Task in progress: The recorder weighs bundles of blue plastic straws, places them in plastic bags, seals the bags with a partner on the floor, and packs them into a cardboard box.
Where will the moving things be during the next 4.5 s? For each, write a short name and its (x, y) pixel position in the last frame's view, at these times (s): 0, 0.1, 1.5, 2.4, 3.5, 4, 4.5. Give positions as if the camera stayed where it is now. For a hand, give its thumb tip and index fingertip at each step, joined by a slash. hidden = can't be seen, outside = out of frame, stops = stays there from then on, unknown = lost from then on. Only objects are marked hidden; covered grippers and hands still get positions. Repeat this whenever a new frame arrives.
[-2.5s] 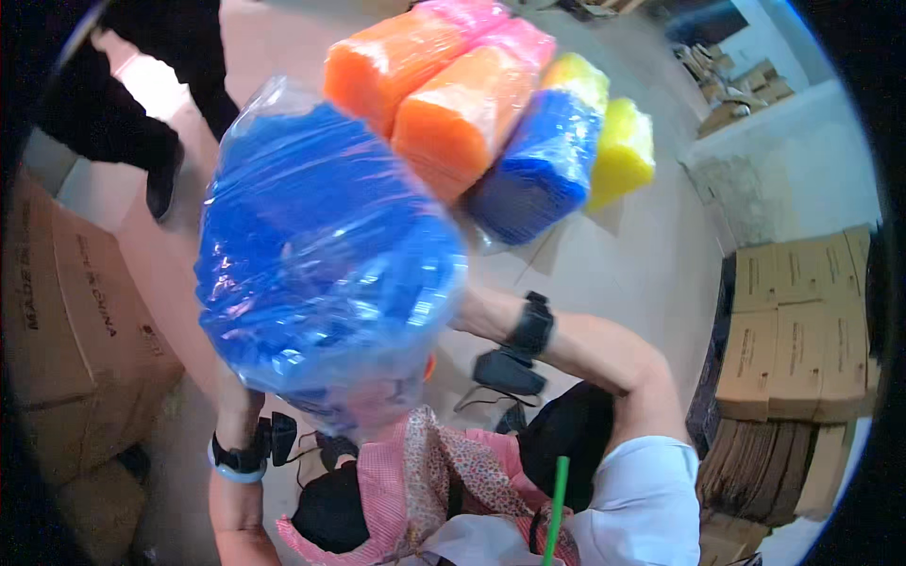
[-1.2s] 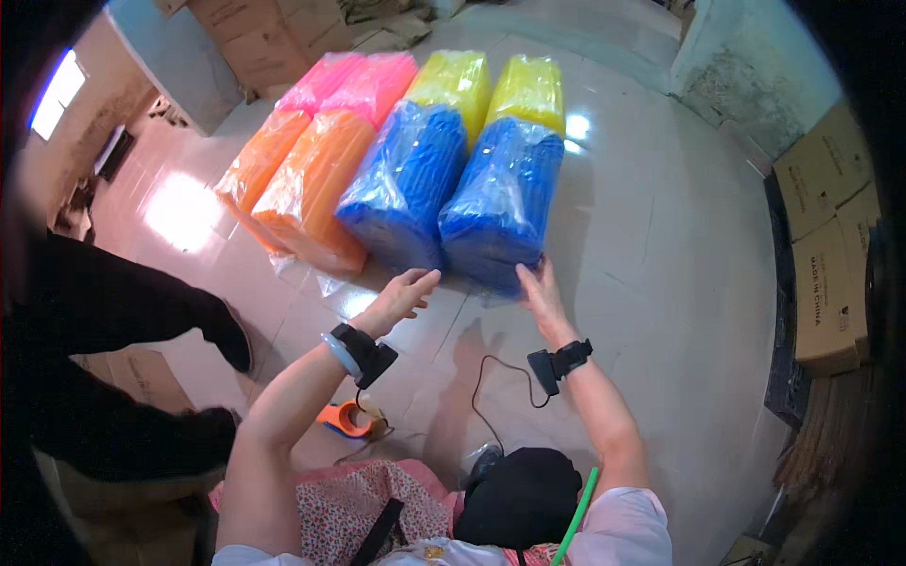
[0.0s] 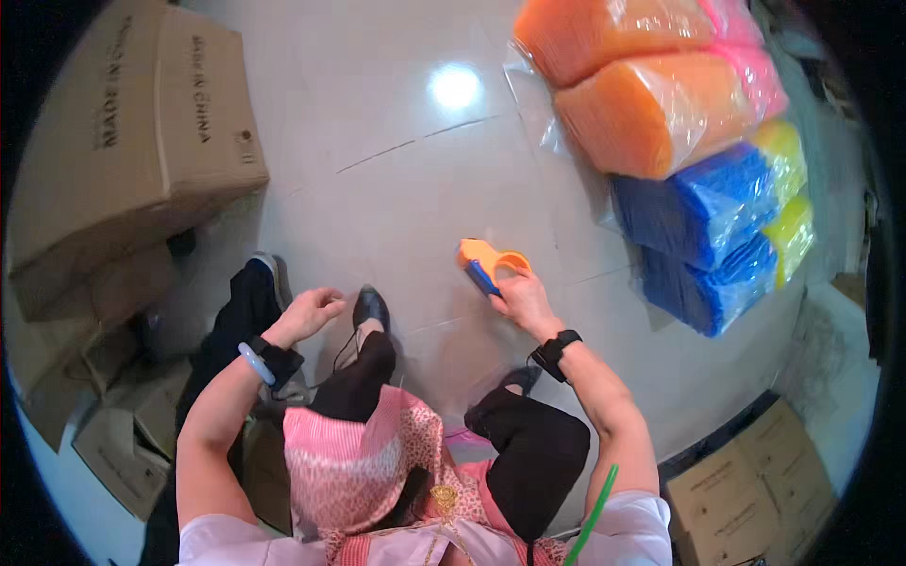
left hand: (342, 302)/(341, 299) (331, 305)/(329, 301) (369, 530)/(388, 512) (418, 541)/(419, 526) outside (295, 543)/(286, 535) outside
right hand: (492, 298)/(504, 294) (503, 299)/(514, 293) (81, 193)/(93, 189) (191, 479)/(195, 470) (229, 507)/(230, 496) (241, 523)/(248, 515) (232, 516)/(237, 508)

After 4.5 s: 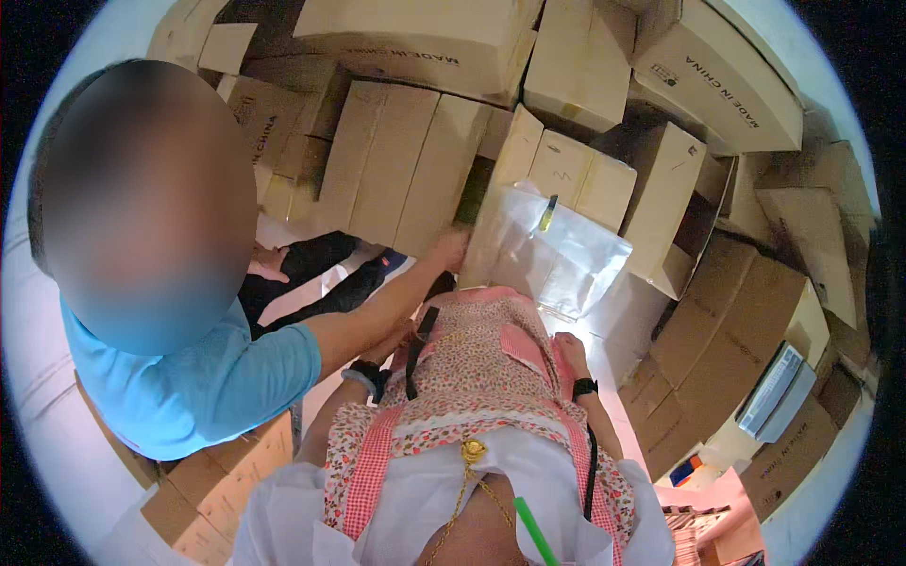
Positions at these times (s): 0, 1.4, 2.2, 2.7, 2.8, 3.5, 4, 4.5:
cardboard box containing blue straws: (418, 40) (417, 13) (408, 97) (427, 185) (420, 208) (442, 213) (370, 222) (388, 226)
left hand: (413, 327)/(416, 327) (303, 27)/(298, 36) (355, 239)/(329, 208) (377, 353)/(374, 339) (400, 375)/(405, 365) (412, 253)/(398, 248) (370, 321)/(368, 325) (400, 261)/(402, 247)
right hand: (556, 337)/(554, 338) (508, 32)/(537, 35) (567, 65)/(572, 63) (583, 83)/(561, 90) (604, 101)/(578, 103) (547, 220)/(549, 209) (471, 252)/(471, 249) (446, 293)/(438, 272)

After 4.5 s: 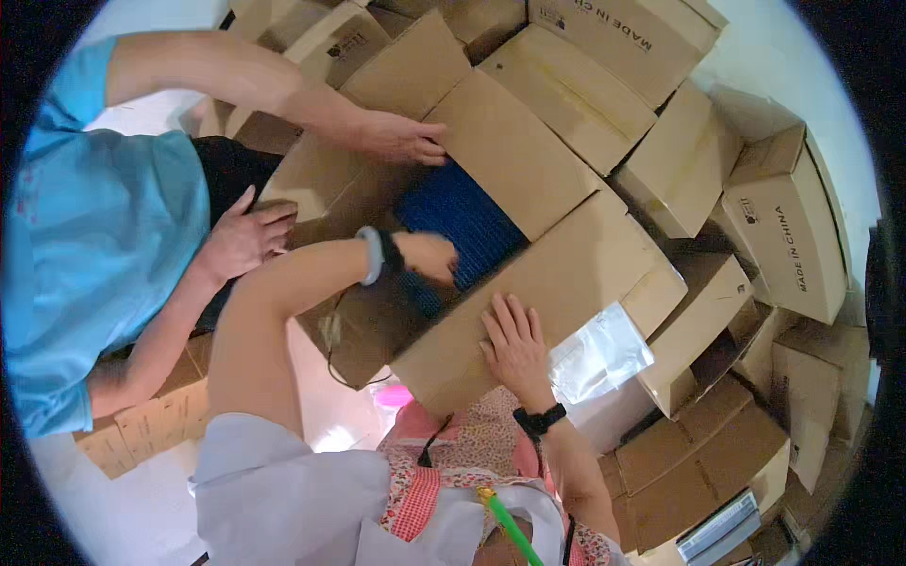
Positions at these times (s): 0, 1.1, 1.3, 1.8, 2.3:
cardboard box containing blue straws: (453, 243) (459, 224) stops
left hand: (442, 283)/(448, 268) (433, 228)/(447, 217) (432, 246)/(448, 234) (435, 265)/(446, 253) (444, 235)/(458, 231)

